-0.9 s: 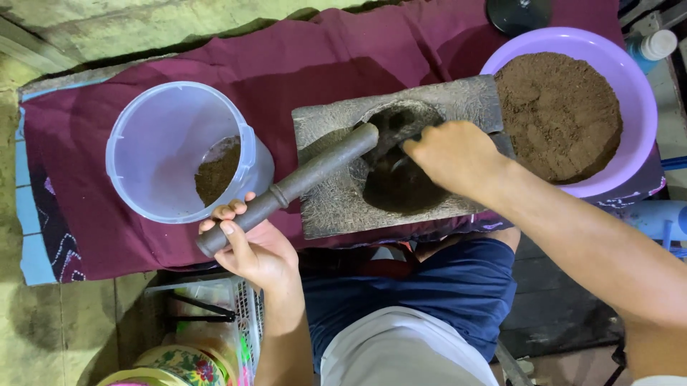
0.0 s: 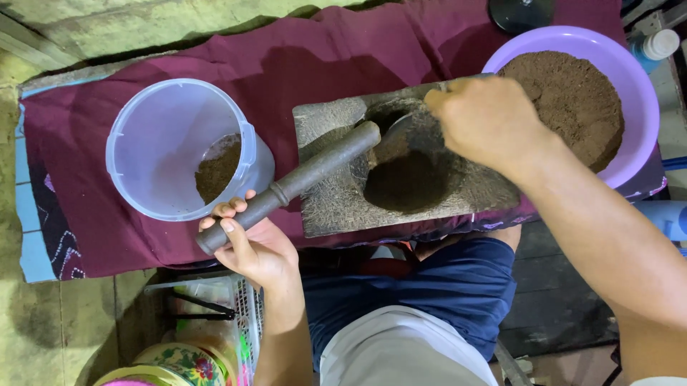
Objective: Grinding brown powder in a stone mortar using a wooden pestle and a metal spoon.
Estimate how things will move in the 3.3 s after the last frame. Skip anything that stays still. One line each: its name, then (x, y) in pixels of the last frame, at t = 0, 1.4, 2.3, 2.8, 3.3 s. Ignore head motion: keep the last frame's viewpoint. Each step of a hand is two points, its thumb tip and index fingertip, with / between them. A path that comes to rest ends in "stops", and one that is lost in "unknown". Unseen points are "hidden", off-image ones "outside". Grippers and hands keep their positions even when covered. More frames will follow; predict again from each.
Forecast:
metal spoon: (401, 128) (412, 168) (406, 128) (415, 172) (405, 142)
right hand: (448, 108)/(440, 113) (452, 166)/(444, 162) (444, 135)/(433, 131) (449, 178)/(451, 180) (449, 146)/(441, 134)

